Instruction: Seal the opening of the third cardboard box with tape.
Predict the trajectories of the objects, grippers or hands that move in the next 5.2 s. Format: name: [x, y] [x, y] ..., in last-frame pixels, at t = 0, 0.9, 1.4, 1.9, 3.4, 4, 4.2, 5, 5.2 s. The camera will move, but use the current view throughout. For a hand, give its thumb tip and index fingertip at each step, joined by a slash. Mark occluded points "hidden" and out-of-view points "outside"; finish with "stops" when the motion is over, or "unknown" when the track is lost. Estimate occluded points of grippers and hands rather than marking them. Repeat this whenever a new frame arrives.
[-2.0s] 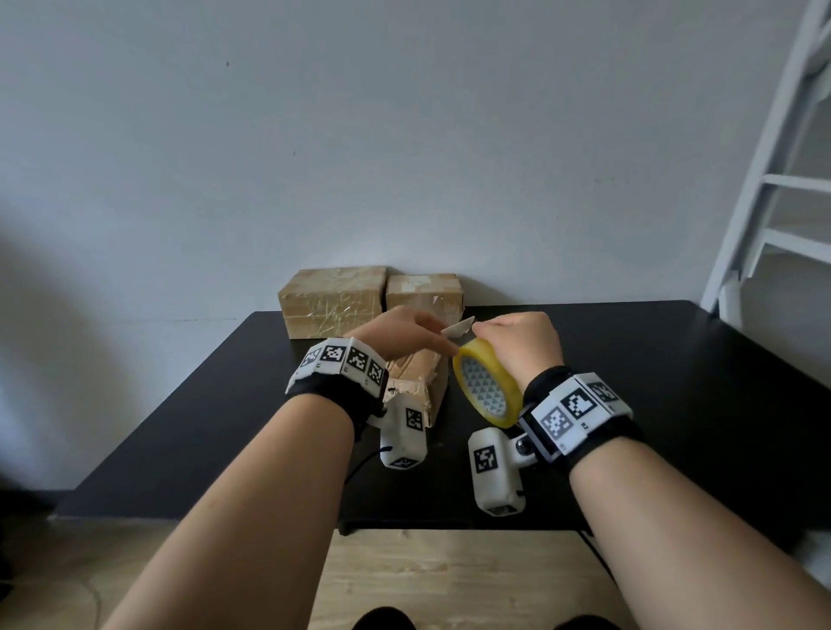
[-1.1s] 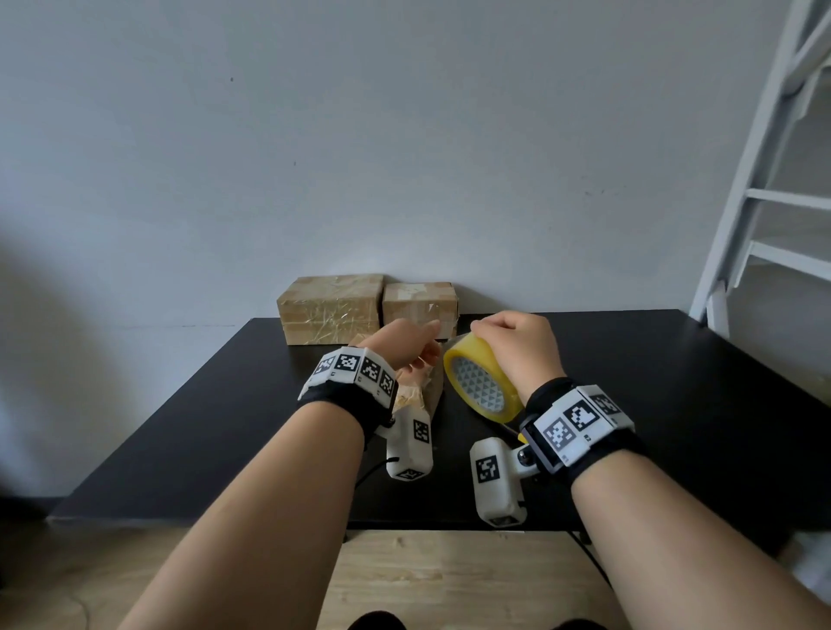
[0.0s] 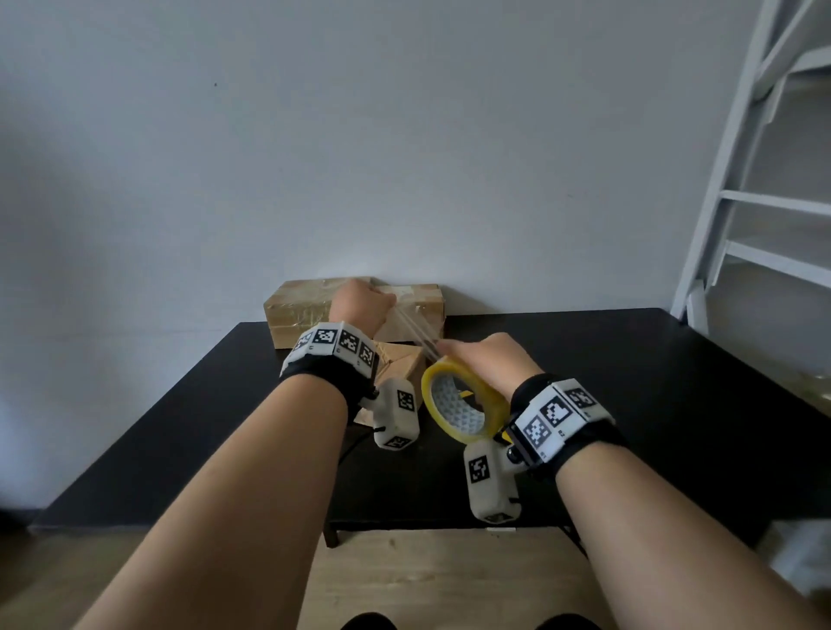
yellow tape roll: [464, 399] [455, 393] [441, 378] [441, 383] [431, 394] [432, 398] [431, 398] [413, 393] [416, 394]
small flat cardboard box: [395, 370] [395, 370] [395, 370] [395, 370] [336, 370] [329, 382] [323, 381] [307, 365] [306, 360]
left hand: [389, 296]/[388, 313] [309, 314]/[303, 326] [308, 345]/[305, 358] [314, 357]/[313, 370] [366, 364]/[372, 373] [383, 382]/[387, 362] [385, 376]/[392, 355] [371, 378]/[373, 346] [368, 375]/[375, 346]
right hand: [431, 334]/[448, 369] [434, 342]/[466, 363] [434, 343]/[448, 354] [434, 348]/[450, 359] [426, 354]/[442, 365] [430, 350]/[440, 368] [431, 351]/[440, 367] [414, 348]/[436, 372] [410, 349]/[431, 370]

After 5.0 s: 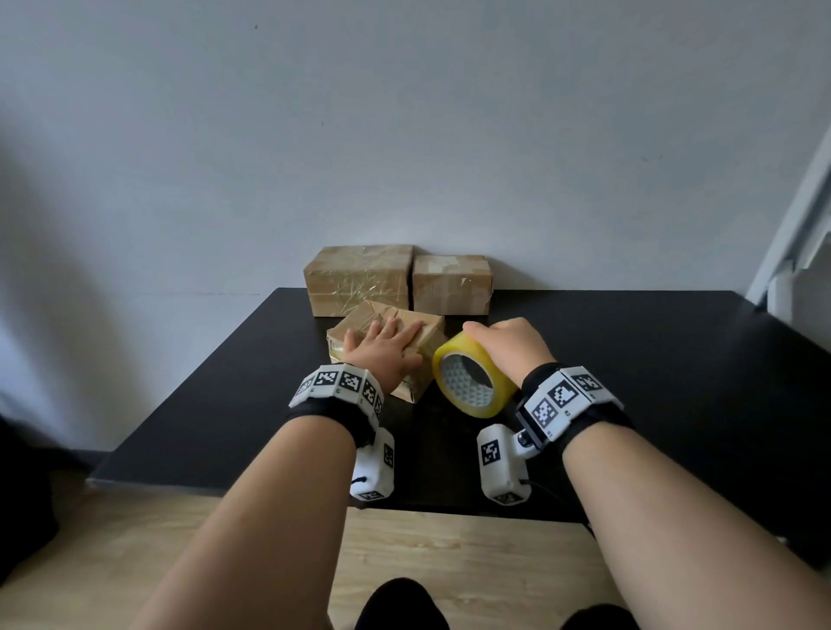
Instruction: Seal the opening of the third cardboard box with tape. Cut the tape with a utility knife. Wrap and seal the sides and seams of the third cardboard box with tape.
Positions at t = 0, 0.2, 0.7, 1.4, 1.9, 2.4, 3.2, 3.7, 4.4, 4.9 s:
yellow tape roll: [473, 375] [474, 376] [472, 368] [466, 350] stops
small flat cardboard box: [388, 348] [387, 347] [382, 344] [359, 354] [363, 364] stops
yellow and black utility knife: hidden hidden hidden hidden [527, 387] [541, 373] [453, 415] [451, 413] [540, 390] [526, 394]
left hand: [418, 353]/[419, 319] [414, 350]/[421, 320] [443, 339]/[420, 302] [417, 335]/[395, 309] [409, 335]/[390, 312] [409, 321]/[403, 311] [410, 343]/[413, 321] [409, 344]/[414, 323] [427, 338]/[417, 333] [430, 343]/[400, 312]
right hand: [467, 324]/[491, 351] [461, 325]/[484, 348] [461, 320]/[491, 351] [487, 304]/[480, 320] [524, 376]/[529, 370] [517, 349]/[526, 366] [444, 358]/[437, 386] [449, 369]/[441, 388] [516, 359]/[529, 350] [511, 319]/[510, 326]

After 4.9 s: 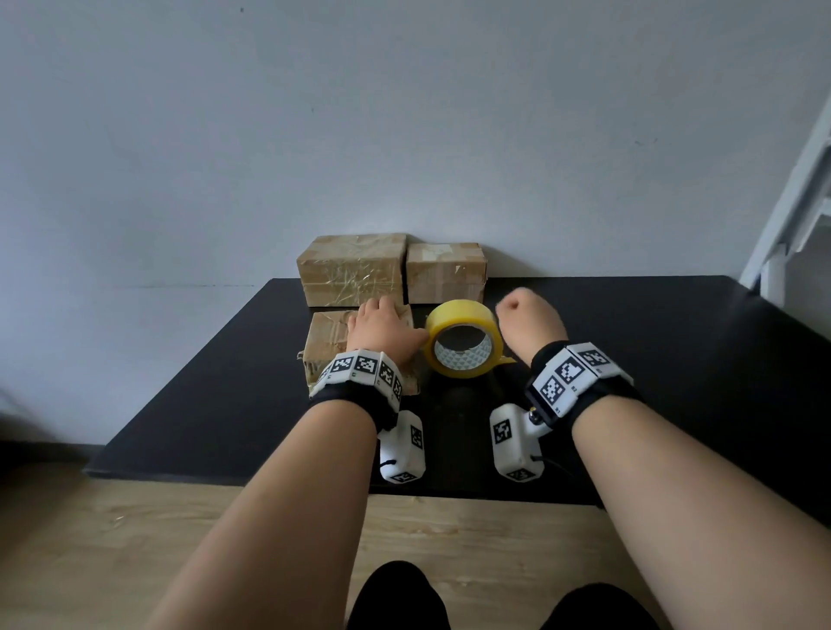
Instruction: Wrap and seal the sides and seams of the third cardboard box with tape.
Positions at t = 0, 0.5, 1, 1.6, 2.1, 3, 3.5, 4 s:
yellow tape roll: [462, 339] [461, 350] [455, 329] [461, 322] [455, 334] [474, 329] [486, 320] [474, 331]
small flat cardboard box: [356, 351] [355, 348] [354, 349] [354, 349] [362, 356] [397, 329] [401, 335] [401, 335]
left hand: [423, 331]/[393, 301] [422, 341]/[397, 310] [414, 337]/[395, 307] [411, 326]/[404, 311] [355, 346]/[370, 329] [421, 336]/[417, 303] [423, 308]/[430, 302] [436, 291]/[438, 306]
right hand: [504, 305]/[503, 313] [432, 314]/[458, 334] [440, 311]/[458, 321] [452, 303]/[464, 322] [444, 295]/[465, 320] [475, 293]/[496, 317] [500, 277]/[497, 301] [470, 287]/[469, 302]

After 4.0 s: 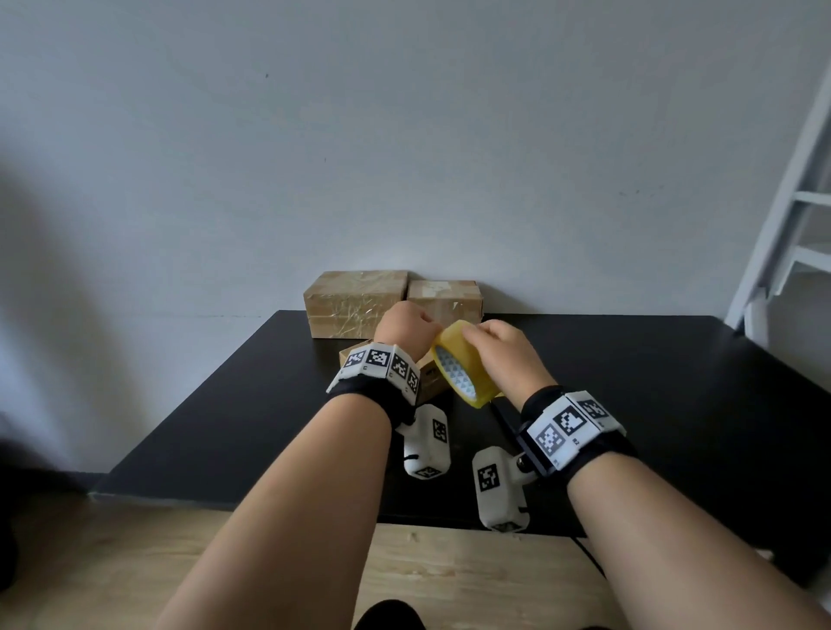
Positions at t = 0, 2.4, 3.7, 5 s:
yellow tape roll: [466, 365] [463, 399] [463, 398] [465, 392]
left hand: [434, 326]/[435, 341] [391, 346]/[382, 342] [406, 361]/[410, 347] [420, 389]/[421, 341]
right hand: [465, 324]/[464, 338] [443, 355]/[432, 350] [443, 346]/[442, 364] [450, 340]/[466, 370]

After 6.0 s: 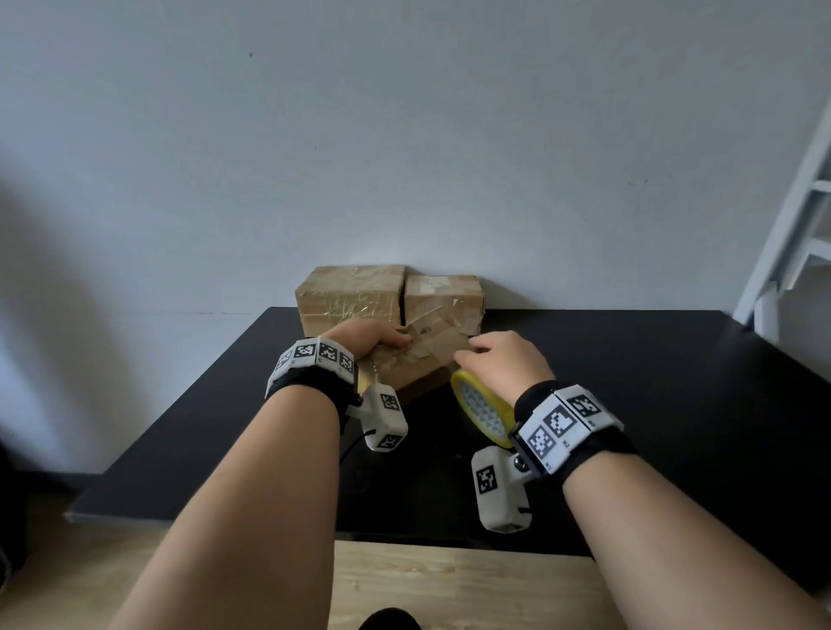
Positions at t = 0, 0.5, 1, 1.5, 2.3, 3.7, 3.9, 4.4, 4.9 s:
yellow tape roll: [484, 407] [460, 394] [457, 402] [457, 403] [459, 408] [470, 405] [455, 399] [446, 388] [439, 383]
small flat cardboard box: [415, 356] [404, 368] [406, 368] [405, 373] [404, 375] [400, 355] [395, 352] [392, 353] [385, 361]
left hand: [413, 342]/[410, 339] [399, 340]/[390, 342] [396, 335]/[414, 328] [408, 351]/[421, 337] [414, 379]/[422, 324] [391, 340]/[401, 316] [388, 336]/[390, 327] [387, 334]/[405, 315] [384, 351]/[391, 325]
right hand: [459, 353]/[465, 351] [449, 341]/[442, 360] [444, 351]/[424, 351] [443, 346]/[425, 341] [448, 352]/[429, 341] [445, 354]/[436, 354] [433, 344]/[429, 360] [430, 352]/[441, 360] [421, 330]/[413, 350]

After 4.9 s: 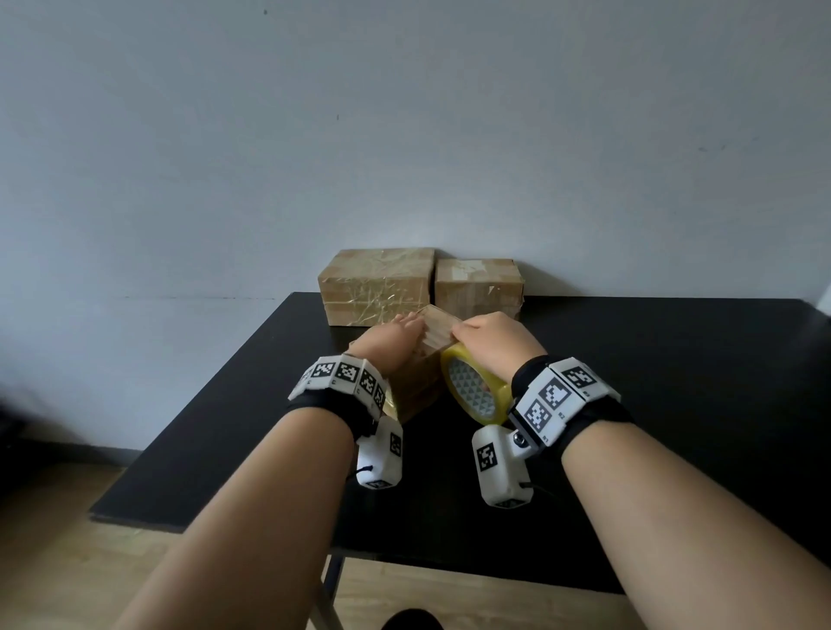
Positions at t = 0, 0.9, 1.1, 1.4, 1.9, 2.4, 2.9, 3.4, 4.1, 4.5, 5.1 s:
yellow tape roll: [475, 384] [482, 379] [482, 382] [483, 382] [494, 324] [510, 368] [491, 392] [478, 383] [486, 358] [497, 328] [516, 390]
small flat cardboard box: [415, 360] [413, 361] [415, 361] [415, 363] [429, 361] [433, 345] [432, 343] [433, 344] [426, 355] [444, 362] [448, 354]
left hand: [414, 346]/[421, 317] [435, 355]/[441, 328] [445, 341]/[440, 350] [438, 366]/[443, 337] [444, 332]/[446, 328] [434, 314]/[425, 331] [419, 303]/[418, 318] [429, 323]/[442, 314] [435, 340]/[437, 303] [451, 323]/[448, 312] [446, 315]/[446, 315]
right hand: [456, 325]/[446, 346] [492, 317]/[492, 342] [492, 319]/[489, 345] [493, 316]/[488, 345] [499, 277]/[489, 279] [499, 311]/[514, 325] [477, 332]/[456, 327] [467, 325]/[450, 321] [479, 302]/[470, 302] [499, 285]/[491, 269] [492, 332]/[501, 339]

